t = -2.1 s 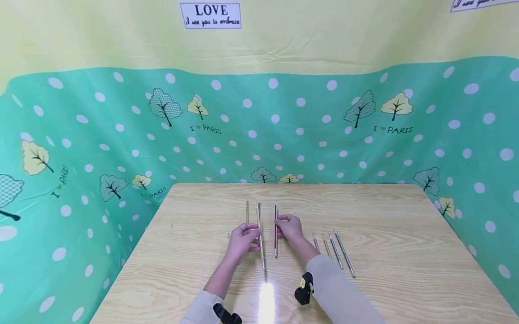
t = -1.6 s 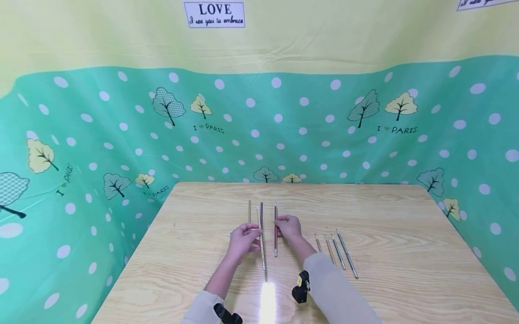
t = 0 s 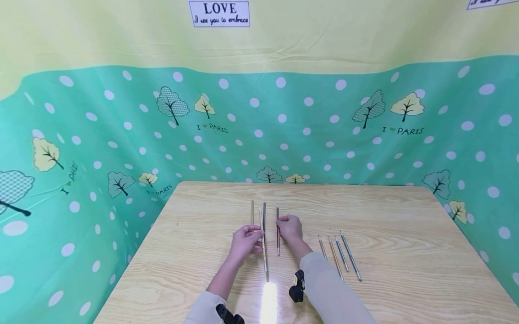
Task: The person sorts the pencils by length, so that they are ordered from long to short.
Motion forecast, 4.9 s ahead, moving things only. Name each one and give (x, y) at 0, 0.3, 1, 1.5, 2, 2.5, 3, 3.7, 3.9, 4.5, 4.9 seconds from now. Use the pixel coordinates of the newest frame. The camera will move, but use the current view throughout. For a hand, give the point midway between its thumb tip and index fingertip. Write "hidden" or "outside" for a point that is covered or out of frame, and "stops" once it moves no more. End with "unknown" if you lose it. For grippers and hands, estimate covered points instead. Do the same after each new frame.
pale yellow pencil: (264, 241) (263, 241) (263, 242) (266, 242) (272, 242) (279, 239) (289, 237) (295, 232) stops
left hand: (259, 232) (258, 233) (259, 233) (261, 232) (266, 231) (276, 230) (285, 229) (292, 223) stops
right hand: (275, 223) (275, 224) (275, 225) (275, 223) (280, 221) (287, 220) (298, 217) (310, 216) (312, 216) (316, 217) (318, 217)

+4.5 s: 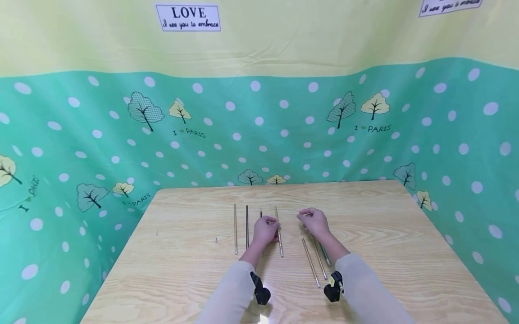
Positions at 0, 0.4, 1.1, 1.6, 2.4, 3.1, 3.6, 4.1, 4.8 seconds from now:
salmon pink pencil: (310, 261) (310, 261) (310, 261) (310, 261) (310, 261) (308, 260) (300, 258) (298, 255) (298, 242)
teal pencil: (331, 252) (331, 252) (331, 252) (331, 252) (331, 252) (331, 251) (333, 250) (332, 245) (315, 238)
left hand: (275, 224) (274, 225) (276, 227) (284, 233) (301, 249) (302, 250) (299, 251) (296, 246) (294, 227)
right hand: (297, 216) (299, 216) (309, 214) (318, 218) (325, 236) (324, 240) (325, 242) (325, 235) (309, 224)

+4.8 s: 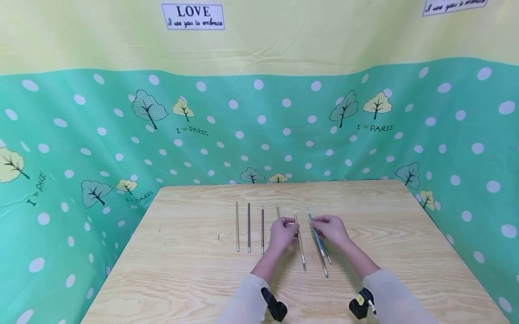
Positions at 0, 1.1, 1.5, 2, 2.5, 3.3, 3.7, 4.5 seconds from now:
salmon pink pencil: (300, 240) (295, 235) (293, 235) (293, 231) stops

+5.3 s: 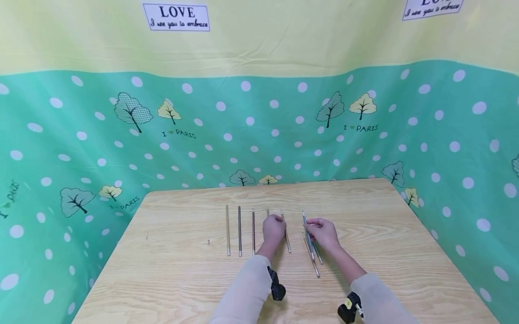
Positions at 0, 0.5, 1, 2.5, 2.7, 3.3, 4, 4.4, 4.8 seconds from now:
teal pencil: (308, 236) (308, 236) (308, 235) (299, 229) stops
right hand: (303, 225) (303, 225) (303, 224) (294, 217) (293, 218) (291, 220) stops

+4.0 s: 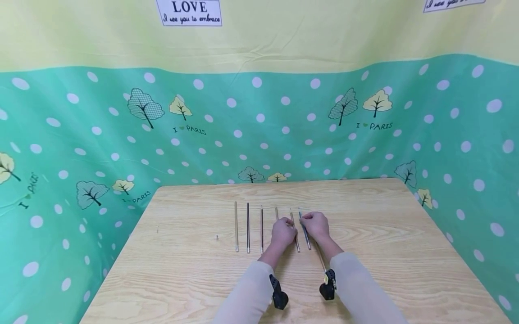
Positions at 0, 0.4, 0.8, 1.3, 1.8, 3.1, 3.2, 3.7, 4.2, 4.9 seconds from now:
left hand: (293, 230) (292, 230) (292, 229) (293, 230) (296, 230) (317, 260) (317, 260) (318, 259) (316, 262) (318, 257)
right hand: (300, 221) (299, 221) (300, 221) (302, 219) (307, 218) (322, 240) stops

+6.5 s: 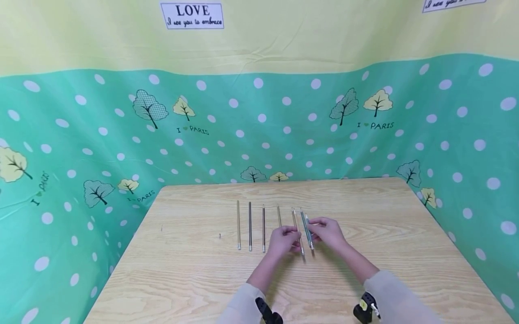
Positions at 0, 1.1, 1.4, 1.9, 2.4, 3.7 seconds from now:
orange pencil: (301, 238) (309, 234) (314, 231) (317, 229) (320, 226) (316, 229)
short blue pencil: (311, 235) (316, 232) (320, 230) (327, 229) (332, 230) (333, 231)
left hand: (297, 233) (306, 229) (311, 228) (316, 227) (317, 226) (314, 230)
right hand: (307, 226) (312, 223) (317, 221) (325, 222) (329, 222) (331, 226)

